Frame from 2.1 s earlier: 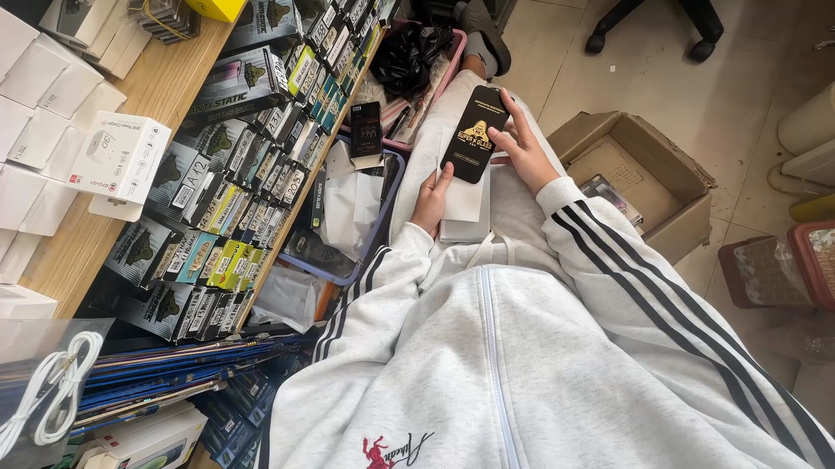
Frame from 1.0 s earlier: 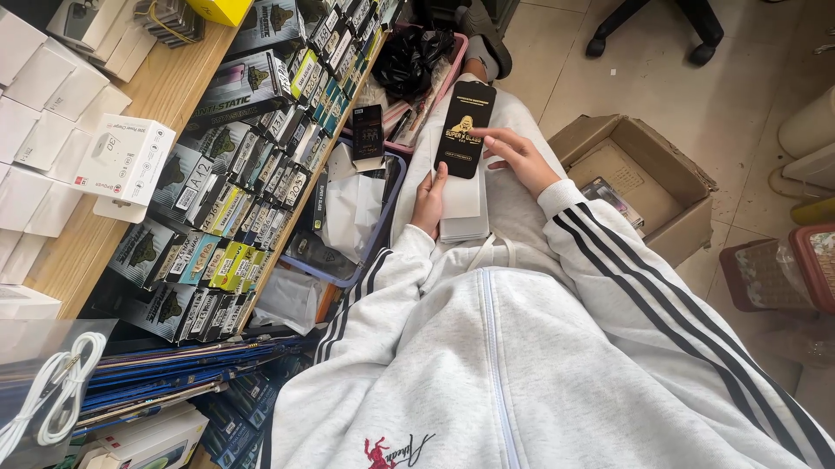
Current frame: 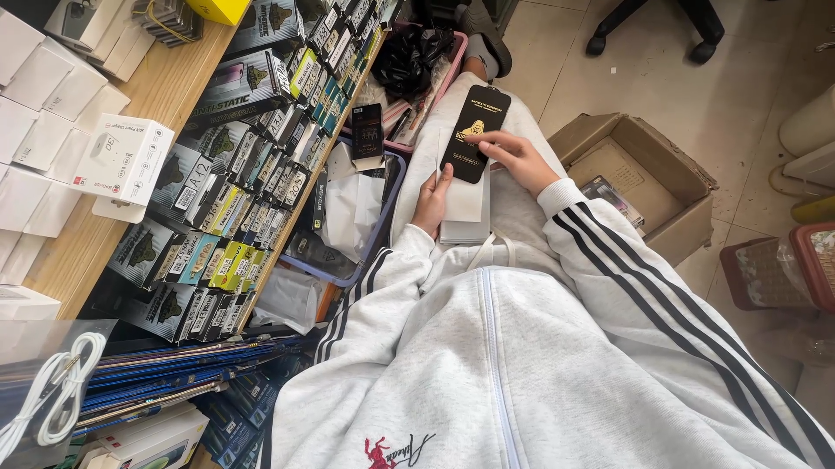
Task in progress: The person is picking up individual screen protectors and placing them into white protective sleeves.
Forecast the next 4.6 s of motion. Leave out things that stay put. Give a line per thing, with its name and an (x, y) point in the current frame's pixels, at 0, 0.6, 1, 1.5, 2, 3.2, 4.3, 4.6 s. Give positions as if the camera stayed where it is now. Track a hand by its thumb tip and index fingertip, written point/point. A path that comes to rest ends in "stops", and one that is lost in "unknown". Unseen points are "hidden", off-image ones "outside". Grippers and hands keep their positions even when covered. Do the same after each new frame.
right hand: (478, 145)/(468, 136) (470, 163)/(470, 118) (472, 159)/(460, 142) (478, 150)/(478, 110) (475, 155)/(464, 142) (489, 135)/(479, 118) (486, 133)/(491, 97) (493, 133)/(504, 105)

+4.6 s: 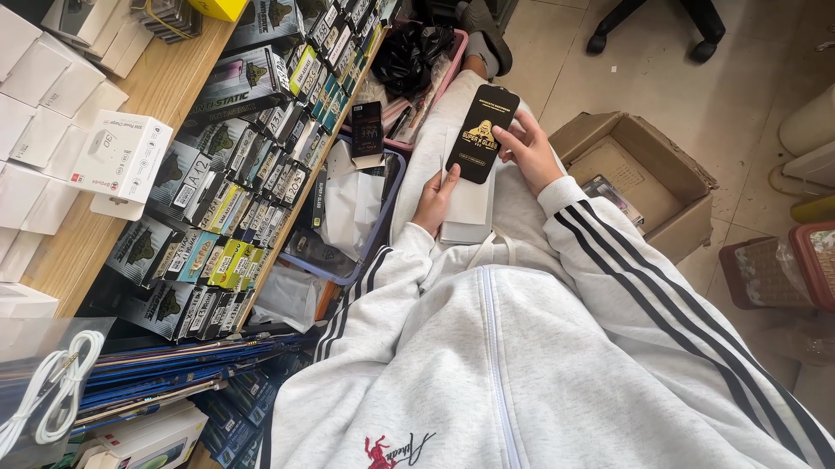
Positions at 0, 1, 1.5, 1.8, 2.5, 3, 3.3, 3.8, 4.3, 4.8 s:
black screen protector with gold logo: (481, 134) (516, 116) (509, 110) (500, 122) (480, 154) (470, 168) (464, 188) (471, 186) hidden hidden
white protective sleeve: (468, 191) (468, 195) (470, 196) (471, 200) (464, 209) (463, 211) (461, 211) (470, 190) (502, 161) (650, 187)
left hand: (457, 163)/(459, 181) (464, 172)/(467, 174) (462, 172)/(466, 174) (464, 176)/(467, 177) (461, 182)/(461, 189) (457, 186)/(459, 189) (451, 183)/(456, 186) (454, 187)/(457, 185) (455, 183)/(464, 181) (471, 193)/(477, 182)
right hand: (494, 131)/(505, 102) (526, 110)/(528, 112) (518, 113)/(521, 112) (505, 122)/(508, 119) (488, 153)/(506, 110) (479, 159)/(483, 129) (477, 163)/(477, 149) (491, 145)/(490, 138) (528, 128)/(535, 112) (672, 198)/(684, 202)

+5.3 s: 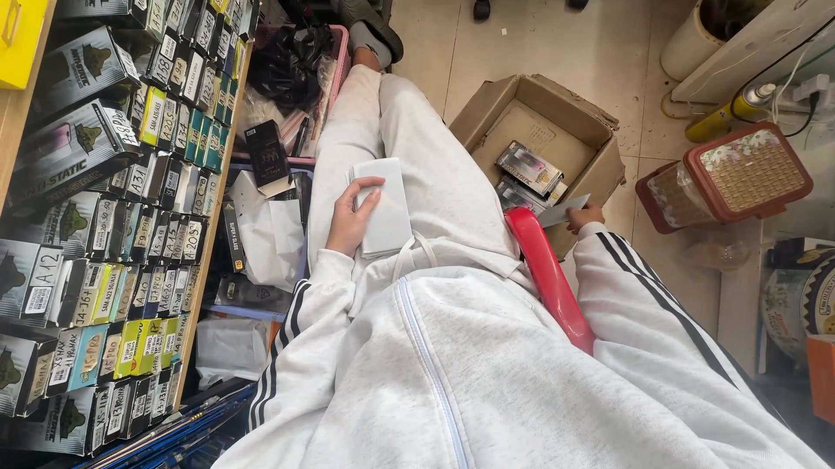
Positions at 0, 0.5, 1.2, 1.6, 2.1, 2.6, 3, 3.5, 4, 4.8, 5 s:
black screen protector with gold logo: hidden hidden hidden hidden (388, 182) (385, 179) (388, 183) (406, 128) (430, 104) (387, 138) (377, 131)
white protective sleeve: (382, 205) (378, 201) (379, 204) (381, 195) (387, 183) (384, 180) (387, 184) (390, 182) (384, 184) (380, 198) (374, 194)
stack of white-sleeved screen protectors: (384, 212) (379, 207) (379, 212) (376, 219) (379, 225) stops
left hand: (378, 194)/(383, 183) (375, 191)/(380, 180) (370, 193)/(379, 181) (371, 190)/(369, 171) (363, 176)/(356, 154) (366, 174)/(371, 173) (384, 186)/(385, 184) (384, 184)/(385, 188) (378, 179)/(381, 186) (372, 173)/(376, 181) (360, 169)/(367, 177)
right hand: (569, 213)/(574, 209) (548, 229)/(559, 226) (565, 177)/(575, 175) (404, 134)/(409, 126) (400, 141)/(399, 130) (400, 126)/(399, 129) (401, 136)/(402, 140) (422, 103)/(425, 111) (457, 75)/(454, 86) (406, 122)/(395, 89) (385, 153)/(365, 133)

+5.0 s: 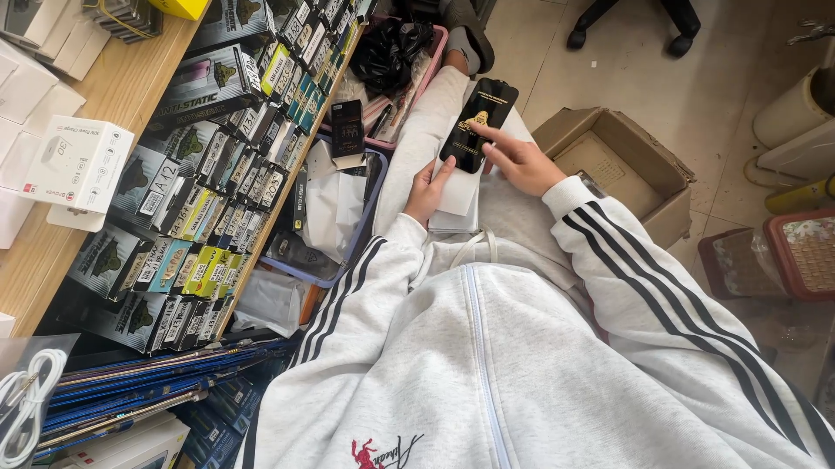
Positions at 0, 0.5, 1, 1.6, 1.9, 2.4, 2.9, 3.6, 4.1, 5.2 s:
black screen protector with gold logo: (479, 125) (479, 124) (484, 129) (492, 135) (490, 132) (492, 131) (485, 126) (478, 125) (473, 118) (490, 132)
left hand: (453, 157)/(456, 167) (452, 159)/(455, 167) (457, 162)/(459, 168) (466, 168)/(468, 171) (461, 165)/(462, 170) (463, 164)/(465, 168) (457, 160)/(460, 164) (451, 159)/(455, 163) (450, 155)/(453, 163) (461, 165)/(464, 168)
right hand: (487, 147)/(472, 124) (493, 133)/(475, 118) (478, 159)/(462, 135) (515, 114)/(517, 79) (480, 154)/(464, 129) (489, 137)/(476, 119) (478, 158)/(457, 140) (482, 153)/(465, 130) (486, 147)/(471, 147) (511, 114)/(515, 80)

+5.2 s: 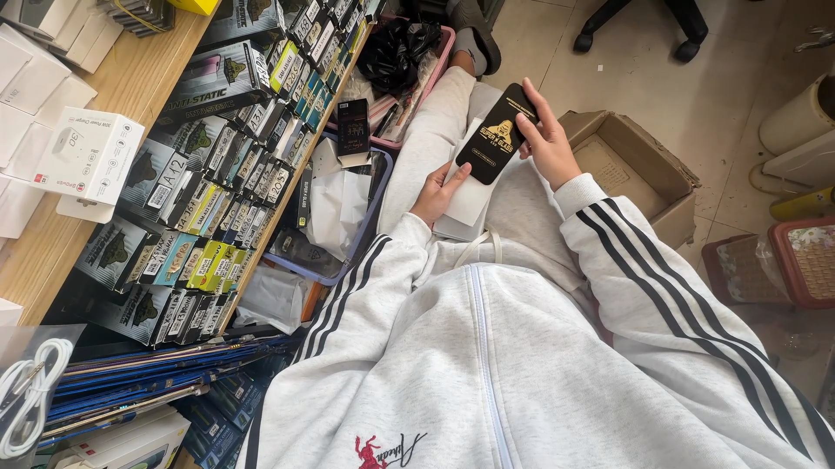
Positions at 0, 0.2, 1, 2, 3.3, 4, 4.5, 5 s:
black screen protector with gold logo: (497, 134) (501, 135) (497, 131) (477, 121) (494, 130) (488, 129) (493, 131) (500, 130)
left hand: (468, 167)/(470, 169) (470, 167)/(473, 170) (467, 165)/(470, 167) (452, 159)/(457, 161) (464, 165)/(466, 168) (462, 162)/(466, 166) (466, 163)/(469, 166) (472, 170)/(473, 170)
right hand: (519, 117)/(524, 82) (507, 126)/(510, 87) (497, 141)/(483, 126) (481, 177)/(467, 167) (476, 165)/(458, 157) (488, 152)/(477, 123) (511, 123)/(519, 86) (507, 127)/(509, 124)

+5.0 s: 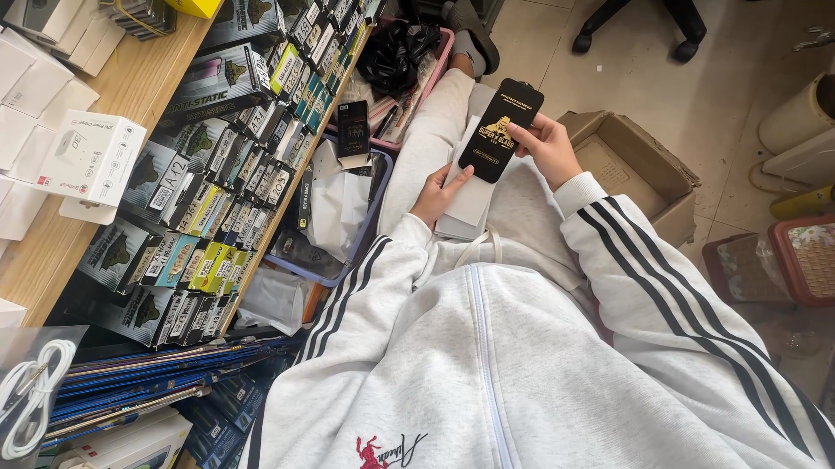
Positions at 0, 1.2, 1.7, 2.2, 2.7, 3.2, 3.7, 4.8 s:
black screen protector with gold logo: (500, 130) (510, 118) (499, 136) (498, 128) (489, 142) (463, 189) (462, 194) hidden
white protective sleeve: (471, 193) (472, 194) (472, 193) (473, 189) (475, 189) (461, 193) (460, 198) (585, 230)
stack of white-sleeved screen protectors: (461, 225) hidden hidden hidden hidden hidden hidden (458, 208)
left hand: (471, 170)/(473, 170) (462, 164)/(467, 171) (464, 164)/(469, 171) (471, 170)/(471, 178) (471, 171)/(474, 174) (453, 171)/(458, 178) (450, 175)/(457, 177) (454, 183)/(473, 189)
right hand: (507, 127)/(509, 124) (517, 118)/(520, 115) (500, 136)/(504, 133) (503, 129)/(504, 128) (501, 138)/(515, 92) (482, 166)/(479, 140) (485, 166)/(482, 148) (597, 242)/(597, 234)

